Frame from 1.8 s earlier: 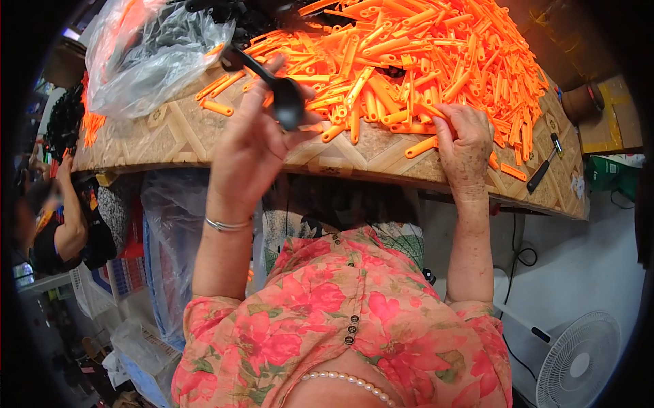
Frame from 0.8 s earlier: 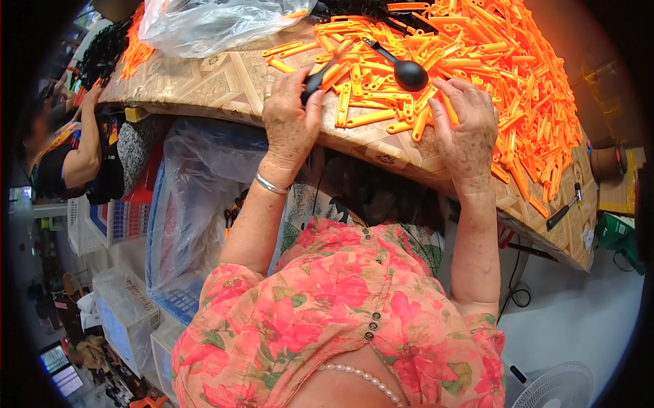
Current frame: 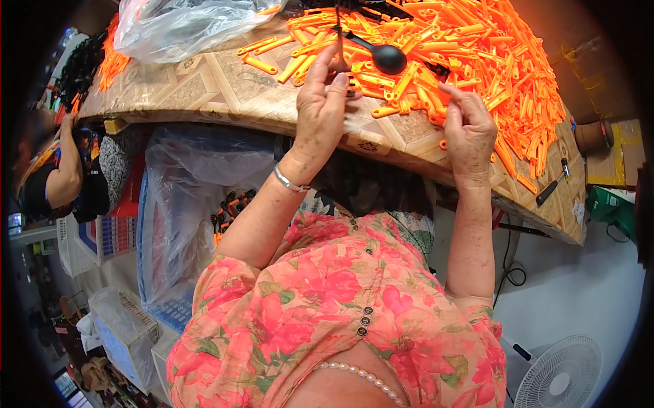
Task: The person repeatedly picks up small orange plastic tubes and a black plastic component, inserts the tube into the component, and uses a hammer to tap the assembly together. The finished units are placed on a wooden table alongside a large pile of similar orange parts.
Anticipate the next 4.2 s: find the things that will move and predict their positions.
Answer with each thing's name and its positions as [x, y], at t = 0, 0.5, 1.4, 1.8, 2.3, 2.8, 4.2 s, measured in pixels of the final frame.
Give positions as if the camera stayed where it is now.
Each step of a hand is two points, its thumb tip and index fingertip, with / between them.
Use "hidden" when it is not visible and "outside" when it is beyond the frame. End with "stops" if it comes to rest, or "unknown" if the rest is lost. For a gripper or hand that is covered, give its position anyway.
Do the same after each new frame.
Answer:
black pasta server head: [340, 67] [394, 156] [413, 162] [423, 177] [443, 184] [457, 165] [399, 154]
orange plastic handle half: hidden hidden [510, 140] [494, 167] [513, 199] [501, 206] [437, 212]
left hand: [345, 74]/[342, 50] [377, 127]/[406, 130] [406, 140]/[422, 137] [421, 150]/[438, 154] [440, 187]/[457, 175] [449, 182]/[447, 147] [432, 183]/[432, 176]
right hand: [452, 106]/[443, 88] [464, 153]/[457, 136] [504, 128]/[506, 130] [487, 164]/[493, 157] [506, 194]/[510, 186] [496, 201]/[501, 198] [425, 210]/[435, 195]

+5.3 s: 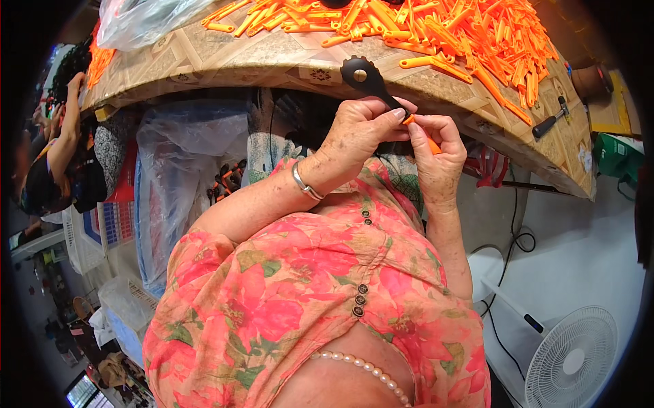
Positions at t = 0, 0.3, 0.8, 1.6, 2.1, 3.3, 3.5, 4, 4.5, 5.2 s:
black pasta server head: [366, 79] [373, 78] [374, 75] [354, 88] [323, 70] [328, 73] [327, 74] [339, 78] [345, 90] [343, 87]
orange plastic handle half: [425, 137] [411, 124] [410, 124] [408, 124] [403, 105] [406, 107] [406, 104] [413, 115] [415, 120] [423, 141]
orange plastic handle half: [452, 70] [452, 70] [452, 70] [452, 70] [452, 70] [448, 73] [434, 87] [410, 110] [413, 116] [425, 137]
left hand: [403, 111]/[412, 110] [405, 115]/[414, 111] [407, 124]/[409, 116] [396, 119]/[406, 113] [373, 91]/[383, 83] [376, 92]/[385, 87] [378, 89]/[387, 83] [391, 103]/[400, 92] [400, 119]/[412, 104] [408, 128]/[416, 114]
right hand: [411, 125]/[416, 119] [411, 127]/[412, 125] [407, 130]/[412, 135] [403, 134]/[413, 130] [495, 76]/[503, 66] [452, 78]/[456, 66] [439, 96]/[438, 79] [416, 119]/[415, 99] [415, 126]/[420, 107] [410, 142]/[420, 124]

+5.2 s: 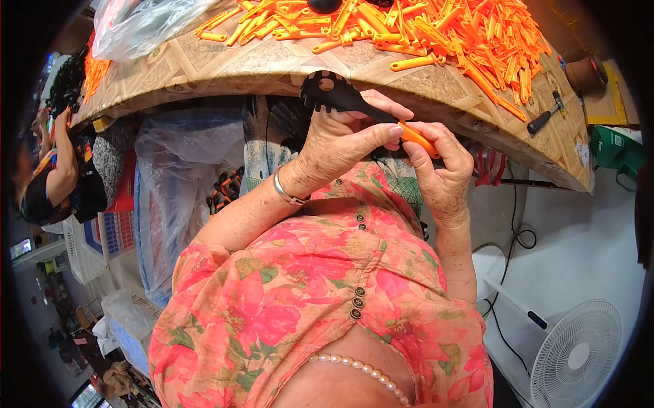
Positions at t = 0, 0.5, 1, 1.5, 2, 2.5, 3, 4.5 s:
black pasta server head: [334, 93] [340, 93] [346, 98] [347, 99] [335, 92] [362, 89] [358, 88] [342, 137]
orange plastic handle half: [416, 143] [414, 149] [405, 147] [412, 151] [410, 145] [415, 142] [412, 141] [367, 88]
orange plastic handle half: [417, 139] [415, 146] [406, 144] [413, 149] [412, 142] [415, 140] [413, 140] [367, 86]
left hand: [400, 131]/[407, 116] [396, 140]/[406, 126] [396, 143]/[407, 129] [402, 152]/[416, 137] [397, 143]/[409, 128] [400, 135]/[416, 128] [398, 135]/[411, 122] [360, 101]/[374, 97]
right hand: [403, 144]/[412, 126] [403, 150]/[403, 141] [406, 149]/[393, 146] [412, 158]/[402, 149] [402, 150]/[409, 137] [413, 148]/[409, 151] [405, 143]/[403, 146] [385, 96]/[365, 78]

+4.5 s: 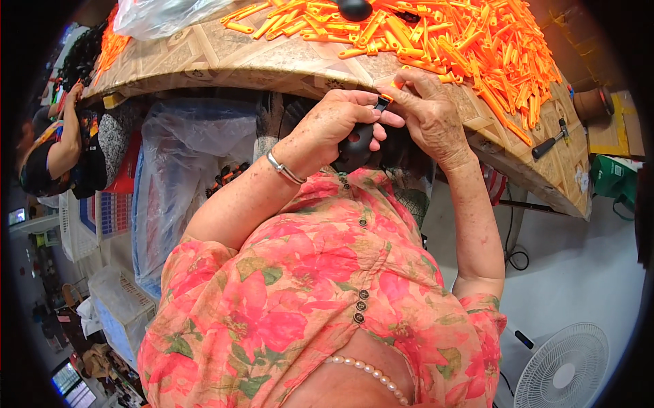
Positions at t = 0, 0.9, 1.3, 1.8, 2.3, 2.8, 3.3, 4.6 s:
black pasta server head: [357, 143] [348, 168] [351, 166] [355, 164] [350, 137] [350, 149] [345, 169] [334, 183]
orange plastic handle half: [386, 99] [393, 128] [399, 153] [394, 146] [377, 93] [383, 87] [395, 144] [408, 161]
orange plastic handle half: [386, 97] [393, 125] [399, 151] [394, 143] [376, 91] [381, 85] [395, 141] [409, 159]
left hand: [379, 110]/[391, 108] [381, 135]/[375, 126] [378, 154]/[373, 149] [367, 144]/[380, 139] [363, 110]/[375, 110] [367, 111]/[376, 112] [382, 144]/[392, 152] [390, 172]/[393, 178]
right hand: [401, 108]/[385, 88] [390, 131]/[395, 123] [392, 151]/[397, 153] [391, 146]/[397, 141] [381, 94]/[382, 79] [475, 98]/[482, 78] [405, 144]/[403, 129] [411, 172]/[395, 158]

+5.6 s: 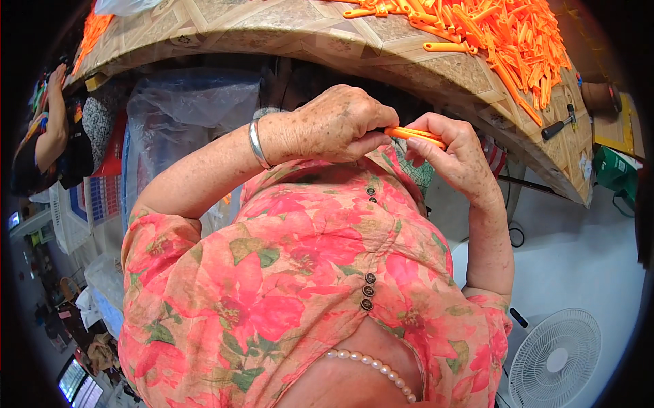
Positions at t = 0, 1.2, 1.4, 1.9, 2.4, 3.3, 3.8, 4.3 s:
black pasta server head: hidden [358, 111] [355, 119] [351, 97] [355, 102] [355, 96] [356, 97] [350, 93]
orange plastic handle half: [417, 139] [382, 74] [402, 67] [396, 42] [398, 42] [397, 42] [399, 40] [390, 40]
orange plastic handle half: [418, 135] [382, 72] [402, 65] [395, 40] [396, 41] [395, 41] [397, 39] [389, 39]
small hammer with black grip: [559, 125] [559, 125] [559, 125] [560, 126] [574, 123] [437, 77] [423, 78] [443, 82]
left hand: [380, 140]/[389, 127] [382, 82]/[383, 82] [390, 77]/[392, 84] [387, 58]/[387, 70] [392, 58]/[392, 71] [391, 55]/[393, 68] [392, 52]/[393, 65] [375, 62]/[384, 64]
right hand: [409, 141]/[409, 139] [392, 72]/[392, 64] [412, 62]/[412, 49] [546, 119]/[556, 122] [555, 131]/[563, 122] [447, 111]/[445, 75] [434, 113]/[432, 78] [446, 123]/[450, 90]

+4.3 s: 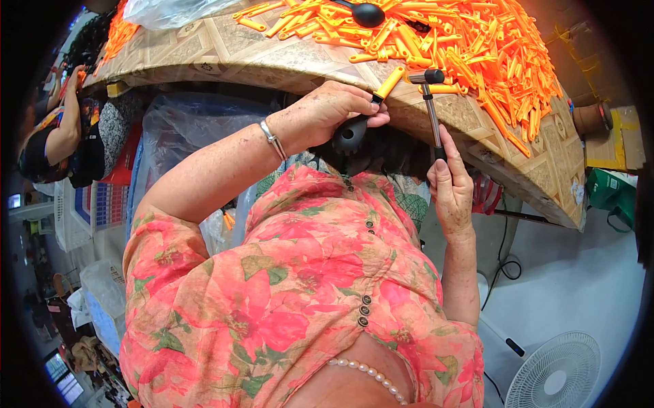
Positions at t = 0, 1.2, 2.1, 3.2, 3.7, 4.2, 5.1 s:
small hammer with black grip: [433, 122] [412, 109] [404, 114] [421, 125] [425, 116] [417, 118] [404, 116]
left hand: [375, 104]/[383, 106] [373, 91]/[377, 104] [373, 91]/[378, 105] [372, 97]/[395, 111] [368, 96]/[383, 108] [369, 96]/[383, 109] [371, 94]/[373, 102]
right hand: [436, 160]/[441, 129] [425, 152]/[424, 117] [425, 145]/[422, 113] [427, 164]/[429, 134] [432, 157]/[431, 126] [428, 157]/[431, 124] [419, 147]/[420, 116]

